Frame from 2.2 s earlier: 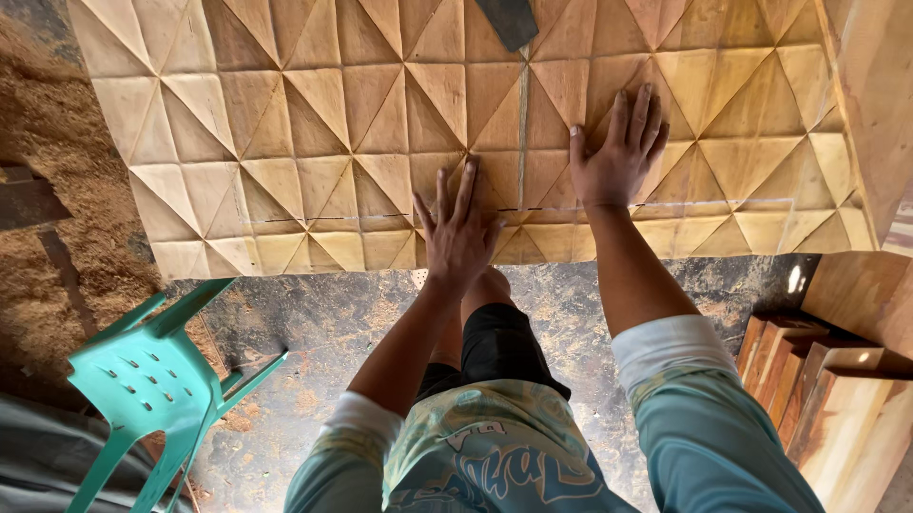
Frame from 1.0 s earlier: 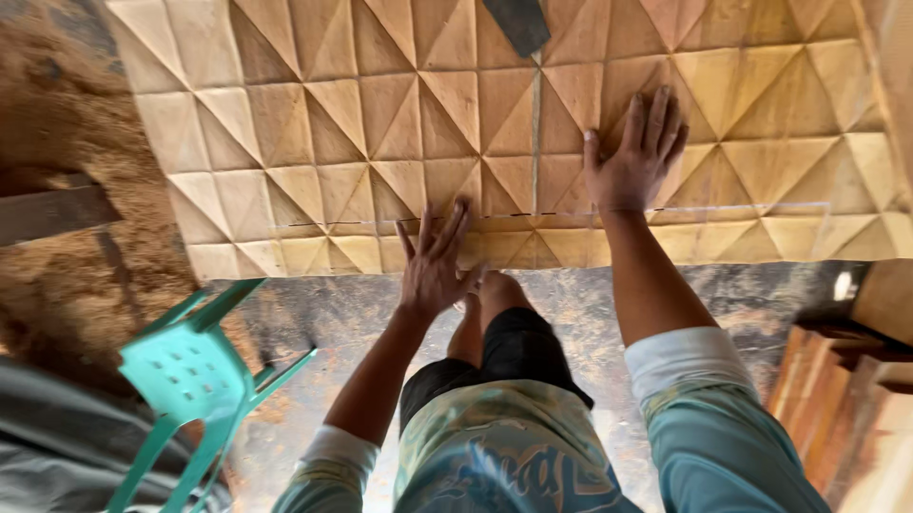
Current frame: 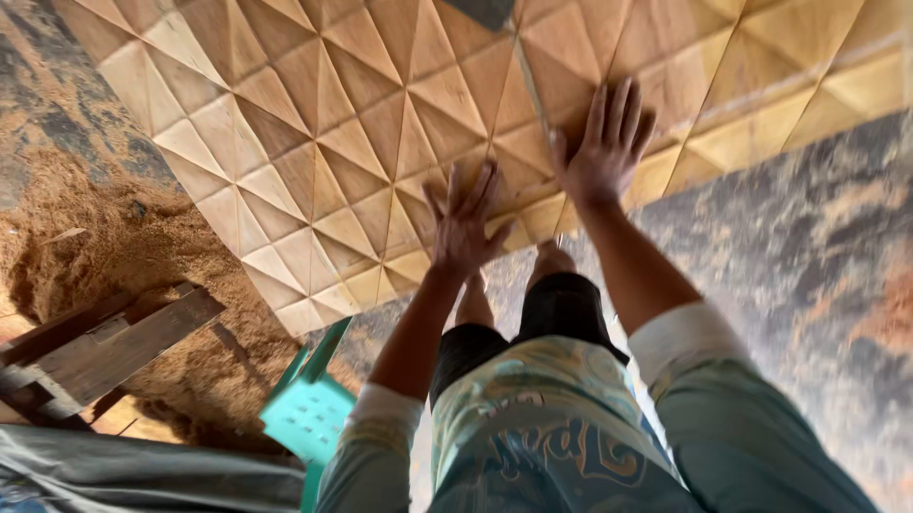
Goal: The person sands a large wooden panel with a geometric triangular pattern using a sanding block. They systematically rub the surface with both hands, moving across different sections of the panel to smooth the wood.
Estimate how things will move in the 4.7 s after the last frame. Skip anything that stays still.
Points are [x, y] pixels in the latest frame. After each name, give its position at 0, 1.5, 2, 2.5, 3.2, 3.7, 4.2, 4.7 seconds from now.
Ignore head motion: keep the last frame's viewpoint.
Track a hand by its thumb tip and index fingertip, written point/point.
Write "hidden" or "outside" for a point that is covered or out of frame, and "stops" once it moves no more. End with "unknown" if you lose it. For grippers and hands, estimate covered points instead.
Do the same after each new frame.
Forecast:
small reddish-brown sanding block: [485, 182] [488, 191] [475, 196] [488, 132] [477, 193] [489, 141] [490, 131] [482, 195]
left hand: [509, 228]/[491, 177] [399, 123]/[349, 81] [388, 118]/[339, 74] stops
right hand: [554, 130]/[602, 87] [554, 133]/[587, 110] [469, 198]/[478, 202] [485, 138]/[490, 145] [477, 186]/[480, 189] [488, 133]/[495, 127] [490, 124]/[498, 119] [481, 190]/[486, 186]

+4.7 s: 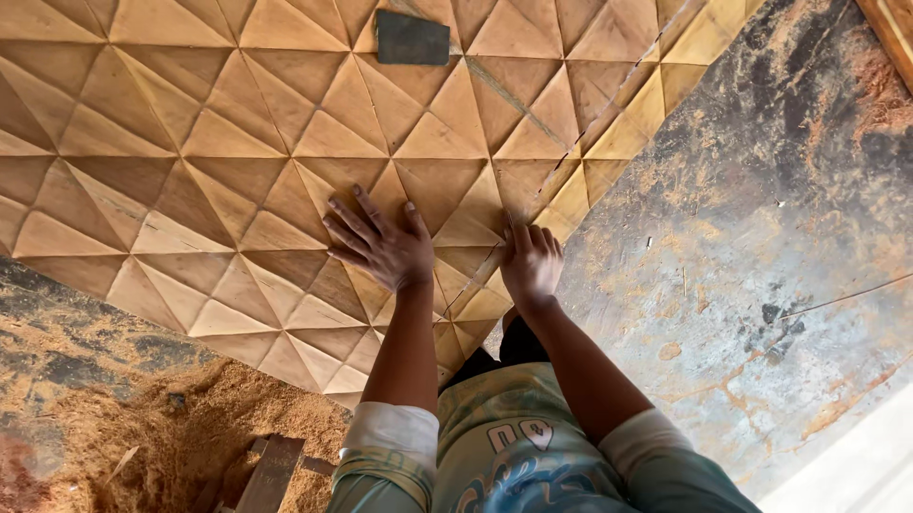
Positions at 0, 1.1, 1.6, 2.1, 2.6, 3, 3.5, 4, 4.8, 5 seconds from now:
small reddish-brown sanding block: [511, 227] [511, 243] [518, 244] [521, 206] [512, 218] [514, 224] [512, 200] [510, 170] [503, 168] [493, 172]
right hand: [508, 223]/[510, 216] [514, 244]/[515, 240] [525, 257]/[527, 259] [522, 217]/[526, 205] [510, 204]/[516, 202] [509, 203]/[514, 201] [508, 198]/[516, 202] [518, 187]/[529, 196] [508, 168]/[521, 178] [496, 169]/[510, 181]

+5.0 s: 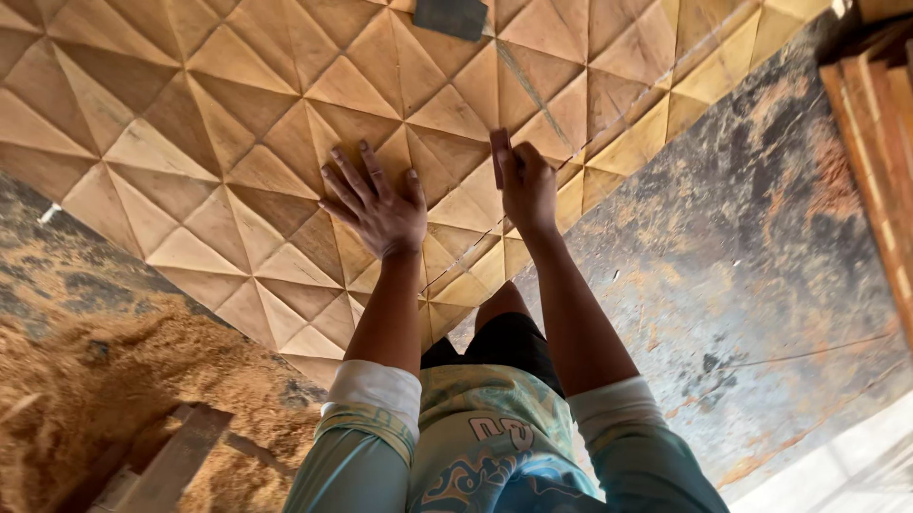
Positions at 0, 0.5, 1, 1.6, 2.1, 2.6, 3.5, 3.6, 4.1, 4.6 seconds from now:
small reddish-brown sanding block: [499, 154] [551, 200] [535, 197] [526, 224] [534, 204] [536, 171] [531, 161] [533, 160] [538, 181] [531, 160]
left hand: [409, 171]/[359, 143] [411, 181]/[362, 151] [404, 192]/[355, 166] [406, 193]/[360, 169] [411, 165]/[365, 140] [419, 149]/[373, 123] stops
right hand: [501, 152]/[512, 168] [553, 194]/[558, 193] [534, 222]/[531, 195] [531, 255]/[517, 229] [542, 224]/[525, 196] [548, 209]/[531, 178] [551, 200]/[528, 169] stops

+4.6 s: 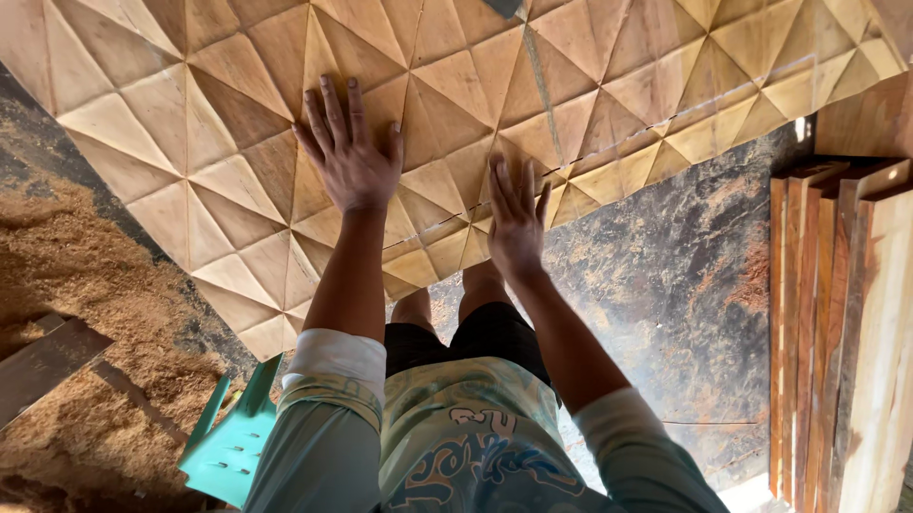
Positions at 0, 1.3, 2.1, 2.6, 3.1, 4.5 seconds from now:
small reddish-brown sanding block: [498, 172] [495, 166] [499, 178] [500, 197] [498, 164] [497, 201]
left hand: [395, 126]/[350, 80] [394, 124]/[352, 77] [396, 116]/[351, 71] [393, 117]/[349, 70] [396, 124]/[350, 79] [431, 153]/[384, 117]

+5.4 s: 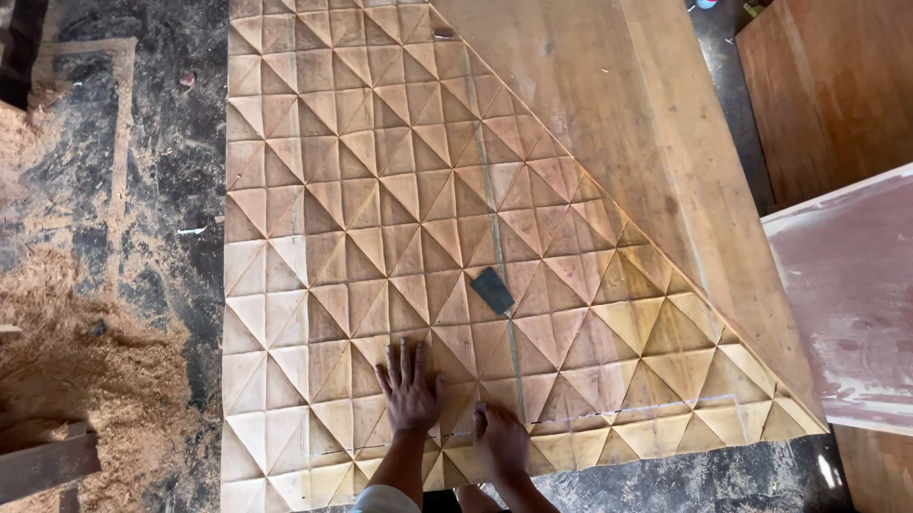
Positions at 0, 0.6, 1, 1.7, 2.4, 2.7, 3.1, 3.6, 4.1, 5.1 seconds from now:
small reddish-brown sanding block: [481, 416] [483, 412] [489, 398] [488, 404] [490, 412] [490, 430] [486, 421] [497, 435] [503, 409] [512, 398]
left hand: [441, 374]/[418, 342] [441, 374]/[419, 341] [449, 372]/[429, 337] [450, 381]/[426, 346] [447, 378]/[424, 345] [447, 375]/[422, 342] [446, 369]/[424, 335] [449, 364]/[424, 331] stops
right hand: [477, 410]/[480, 405] [480, 409]/[483, 405] [485, 409]/[489, 404] [484, 406]/[487, 402] [485, 411]/[488, 408] [483, 415]/[490, 418] [482, 410]/[485, 406] [494, 431]/[499, 430] [505, 421]/[511, 403] [466, 442]/[504, 393]

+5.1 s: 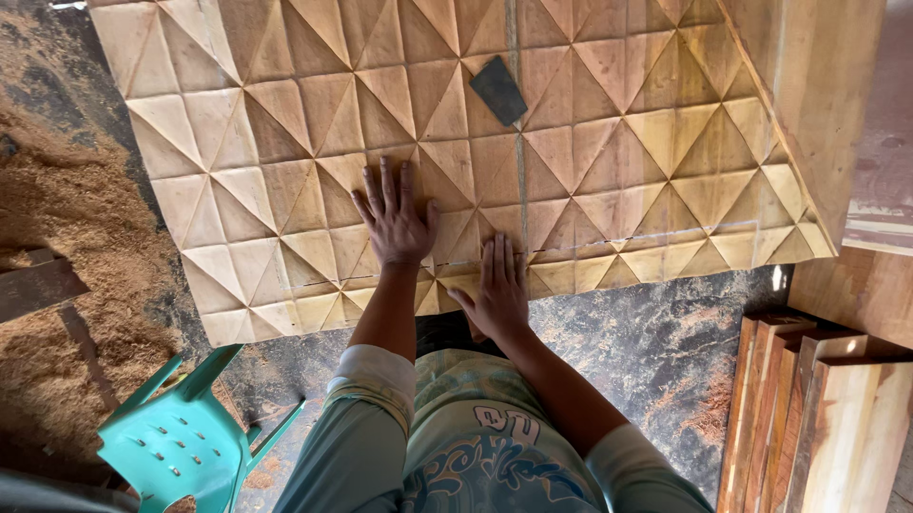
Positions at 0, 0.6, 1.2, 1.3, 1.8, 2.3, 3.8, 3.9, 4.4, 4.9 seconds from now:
small reddish-brown sanding block: [499, 245] [502, 254] [487, 222] [485, 228] [476, 240] [471, 224] [465, 208] [467, 214] [475, 230] [466, 212]
left hand: [433, 204]/[404, 165] [432, 202]/[402, 164] [434, 198]/[405, 159] [430, 189]/[396, 154] [421, 175]/[386, 142] stops
right hand: [450, 288]/[491, 240] [445, 280]/[489, 237] [455, 274]/[484, 223] [452, 281]/[479, 230] [451, 287]/[468, 229] [452, 288]/[472, 228] [448, 275]/[466, 216] stops

